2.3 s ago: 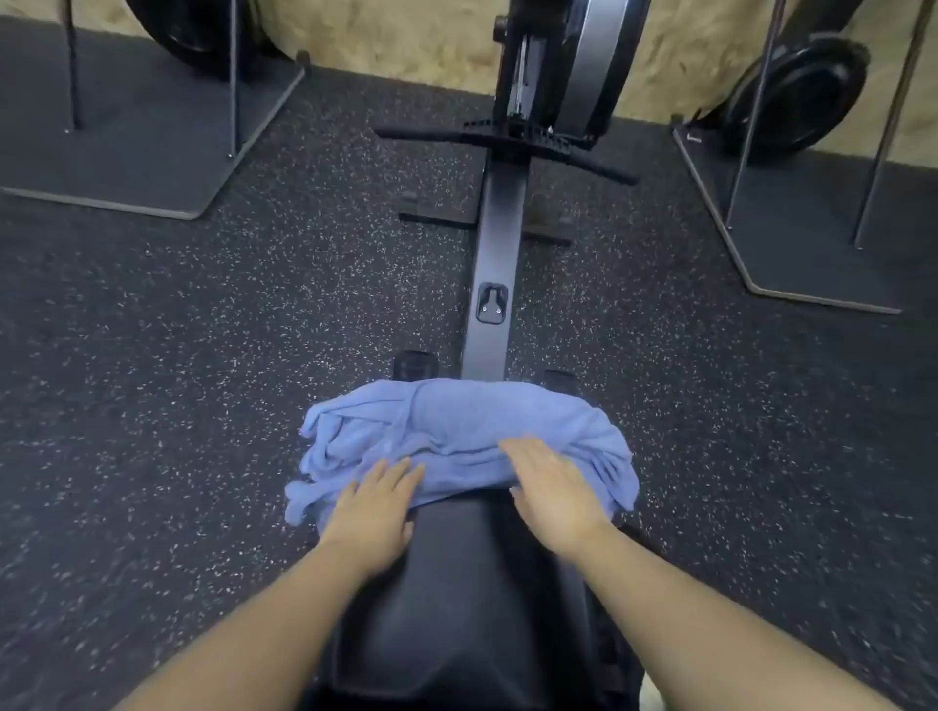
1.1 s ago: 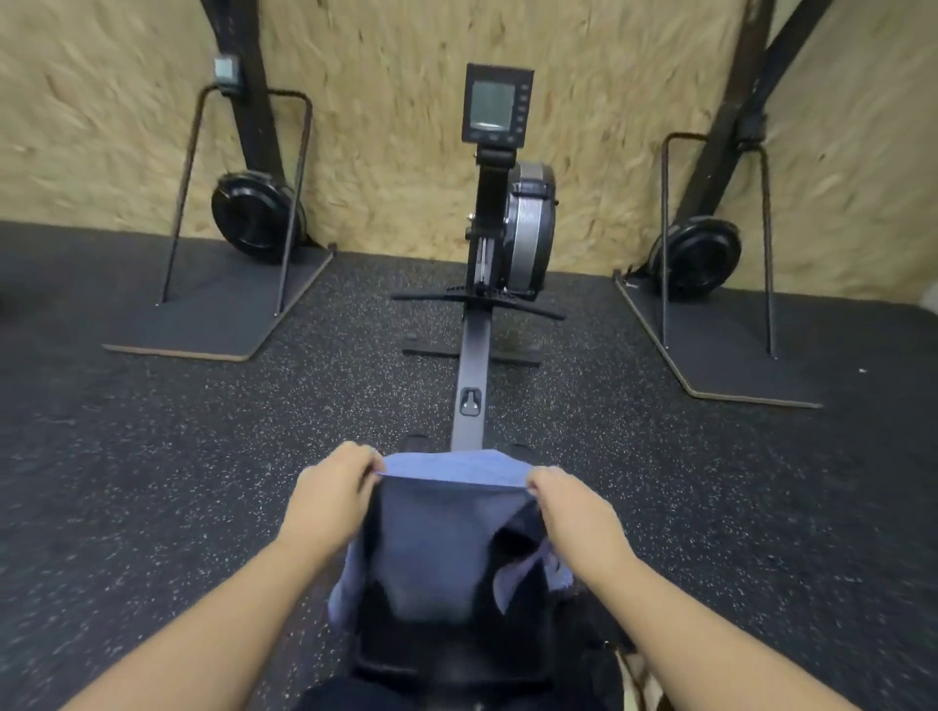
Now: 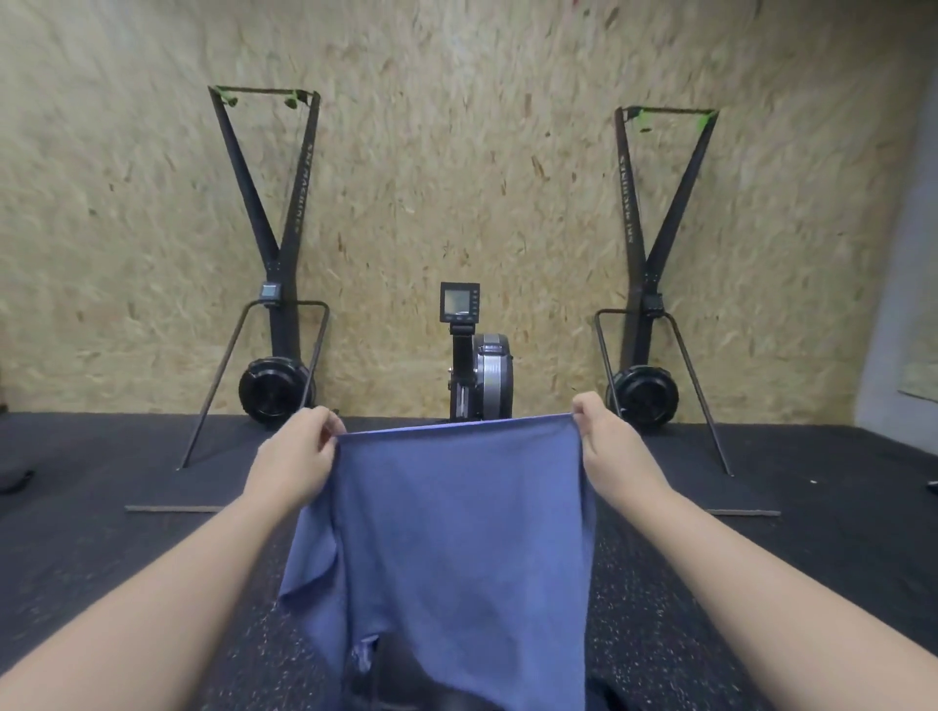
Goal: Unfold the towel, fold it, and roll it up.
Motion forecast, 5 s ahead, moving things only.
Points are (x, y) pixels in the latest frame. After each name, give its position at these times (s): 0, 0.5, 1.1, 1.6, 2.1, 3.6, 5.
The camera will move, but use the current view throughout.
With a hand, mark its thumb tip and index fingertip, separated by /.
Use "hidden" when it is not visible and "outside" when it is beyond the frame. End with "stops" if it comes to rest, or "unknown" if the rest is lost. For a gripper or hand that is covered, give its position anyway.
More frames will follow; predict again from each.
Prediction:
blue microfiber towel: (451, 550) (468, 570) (480, 568) (503, 541) (476, 614) (477, 632) (515, 550)
left hand: (329, 436)/(340, 438) (412, 418)/(411, 411) (481, 419)/(477, 418) (419, 402)/(416, 405) (450, 436)/(440, 434) (500, 487)/(493, 492) (390, 426)/(382, 408)
right hand: (571, 417)/(578, 426) (525, 413)/(528, 413) (490, 418)/(491, 385) (584, 447)/(585, 425) (500, 479)/(521, 490) (509, 487)/(477, 463) (682, 429)/(662, 427)

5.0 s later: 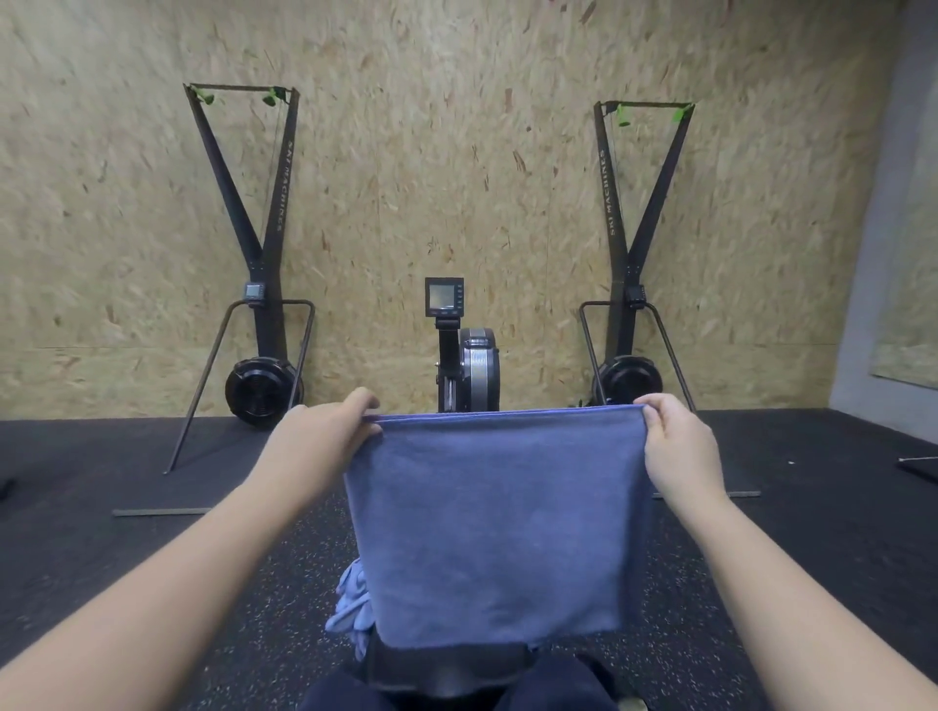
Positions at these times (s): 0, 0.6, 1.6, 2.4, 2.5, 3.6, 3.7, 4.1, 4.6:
blue microfiber towel: (498, 525) (481, 536) (512, 558) (470, 560) (471, 562) (474, 557) (473, 573) (460, 591) (454, 606)
left hand: (376, 413)/(369, 396) (365, 437)/(360, 435) (472, 431)/(492, 424) (472, 412)/(455, 410) (474, 412)/(454, 410) (429, 475)/(418, 473) (430, 495)/(416, 494) (418, 535)/(422, 526) (416, 572)/(417, 560)
right hand: (651, 407)/(634, 407) (637, 425)/(620, 424) (503, 390)/(498, 396) (470, 404)/(464, 400) (461, 409)/(463, 401) (545, 454)/(543, 464) (540, 473)/(537, 480) (511, 546)/(510, 538) (500, 565)/(495, 560)

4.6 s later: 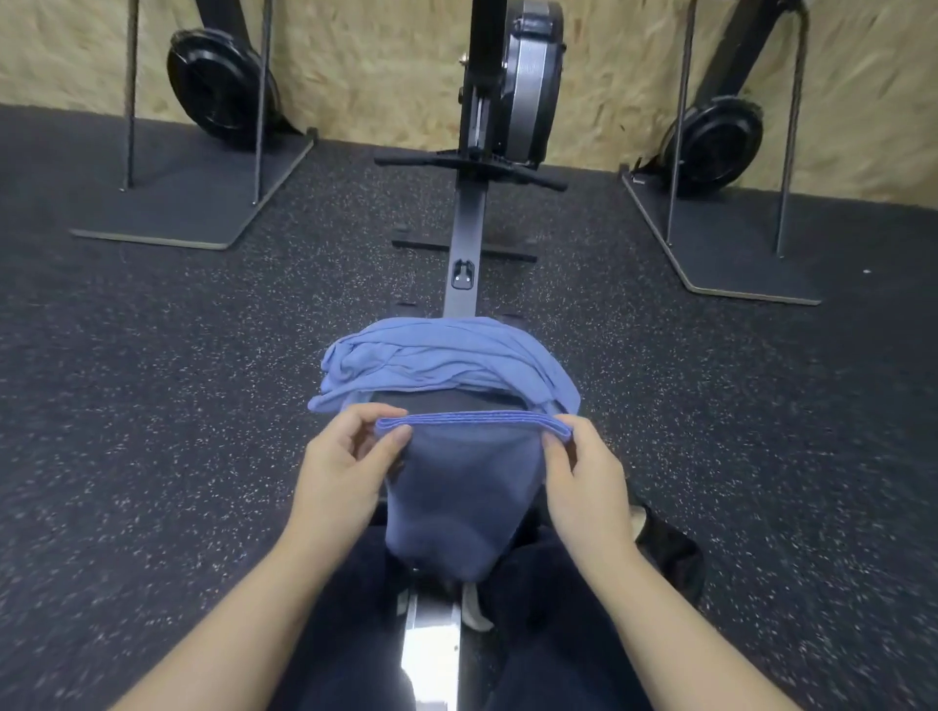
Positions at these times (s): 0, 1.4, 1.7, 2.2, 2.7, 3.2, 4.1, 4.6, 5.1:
blue microfiber towel: (463, 491) (449, 412) (450, 415) (447, 420) (451, 416) (450, 412) (448, 415) (449, 411) (448, 406)
left hand: (404, 430)/(406, 419) (419, 380)/(399, 350) (445, 446)/(427, 416) (427, 497)/(414, 452) (408, 498)/(428, 478) (417, 477)/(413, 484) (409, 497)/(419, 486) (412, 474)/(416, 471) (415, 448)/(413, 459)
right hand: (546, 433)/(537, 422) (472, 374)/(494, 343) (447, 446)/(452, 408) (491, 469)/(481, 441) (446, 502)/(447, 479) (460, 514)/(461, 491) (488, 492)/(474, 484) (484, 506)/(475, 480) (475, 459)/(477, 462)

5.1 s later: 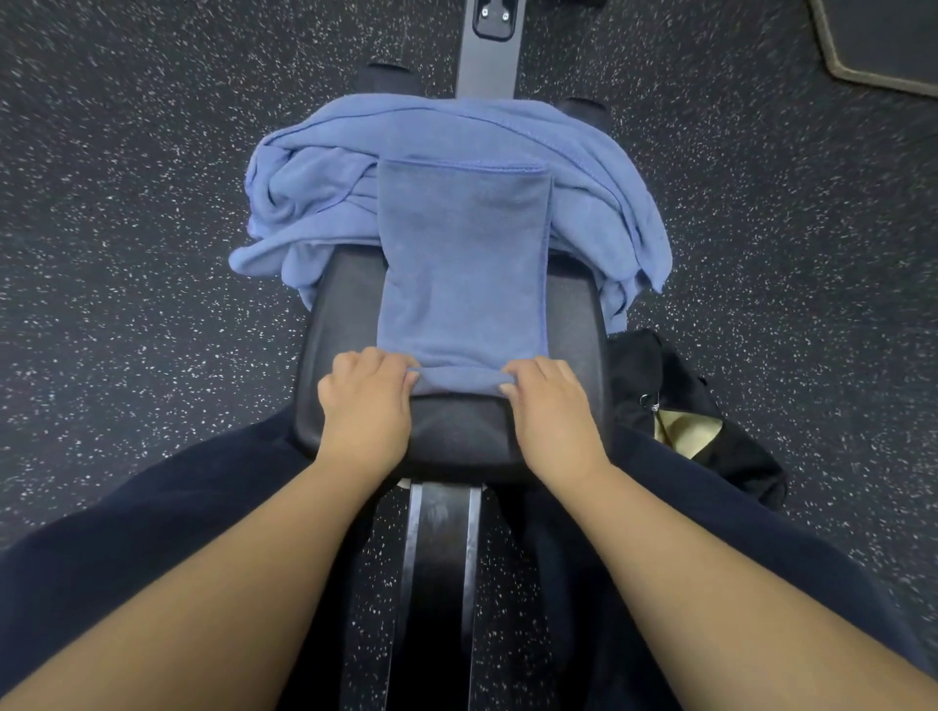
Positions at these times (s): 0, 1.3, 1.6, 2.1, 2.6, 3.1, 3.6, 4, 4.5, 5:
blue microfiber towel: (463, 281) (464, 285) (466, 303) (466, 298) (466, 297) (469, 308) (471, 307) (471, 302) (470, 316) (469, 326)
left hand: (405, 358)/(405, 368) (424, 357)/(427, 333) (420, 365)/(428, 353) (415, 354)/(425, 358) (420, 393)/(415, 352) (430, 340)/(433, 336) (439, 362)/(438, 351) (433, 387)/(438, 327) (431, 377)/(439, 321) (427, 383)/(444, 330)
right hand: (506, 377)/(509, 379) (501, 380)/(503, 361) (503, 381)/(500, 360) (517, 378)/(500, 376) (518, 371)/(504, 347) (503, 356)/(497, 356) (508, 355)/(504, 350) (501, 366)/(497, 332) (503, 359)/(503, 343) (495, 346)/(508, 351)

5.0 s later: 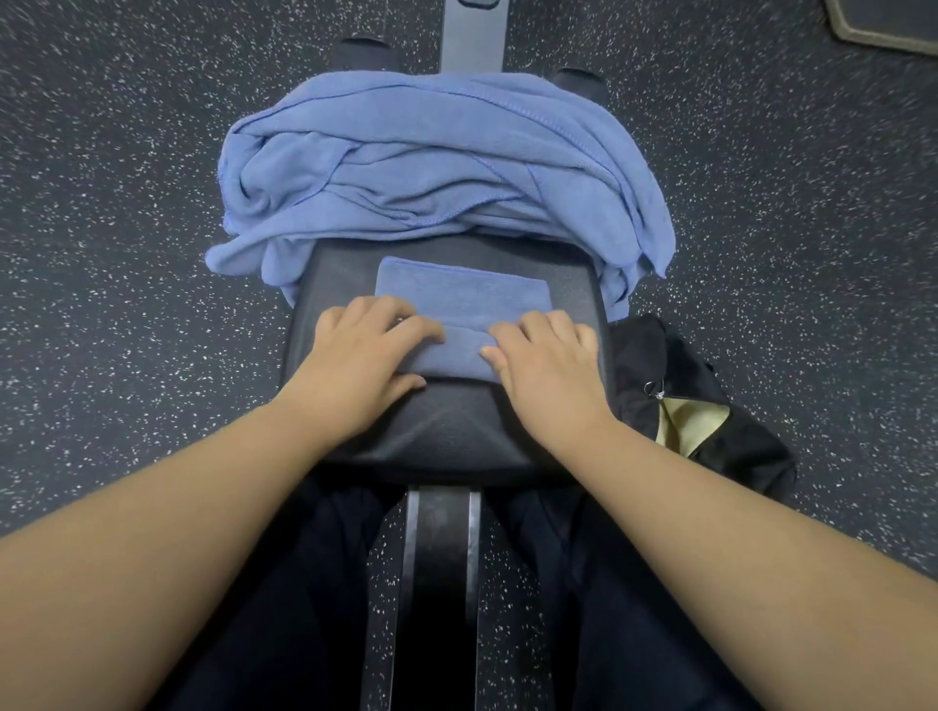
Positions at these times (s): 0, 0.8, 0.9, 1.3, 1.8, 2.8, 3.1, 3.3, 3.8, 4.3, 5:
blue microfiber towel: (462, 323) (464, 304) (463, 309) (460, 318) (443, 317) (351, 313) (351, 311) (346, 308) (337, 326) stops
left hand: (419, 384)/(435, 329) (415, 384)/(438, 304) (419, 380)/(439, 301) (423, 358)/(457, 306) (405, 321)/(414, 272) (359, 325)/(362, 261) (361, 324)/(367, 261) (389, 321)/(377, 264) (362, 222)/(361, 192) (392, 194)/(390, 171) (428, 198)/(405, 154)
right hand: (490, 343)/(505, 347) (499, 350)/(493, 315) (491, 342)/(489, 310) (487, 316)/(493, 308) (451, 336)/(463, 311) (429, 220)/(423, 195) (461, 213)/(447, 184) (469, 220)/(464, 203) (456, 215)/(452, 163) (467, 214)/(451, 172) (468, 156)/(466, 145)

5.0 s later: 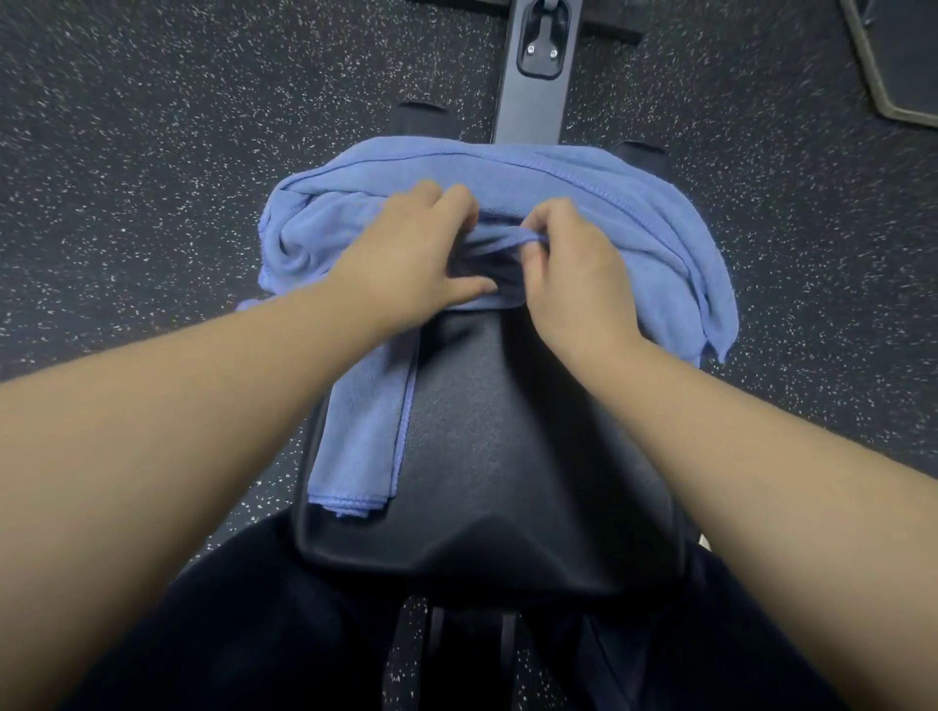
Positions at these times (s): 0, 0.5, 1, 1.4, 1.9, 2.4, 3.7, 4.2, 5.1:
blue microfiber towel: (495, 235) (482, 215) (510, 103) hidden hidden hidden hidden hidden hidden
left hand: (483, 273)/(461, 226) (307, 150)/(327, 137) outside unknown
right hand: (532, 234)/(530, 222) (615, 253)/(595, 223) (805, 94)/(795, 59) unknown

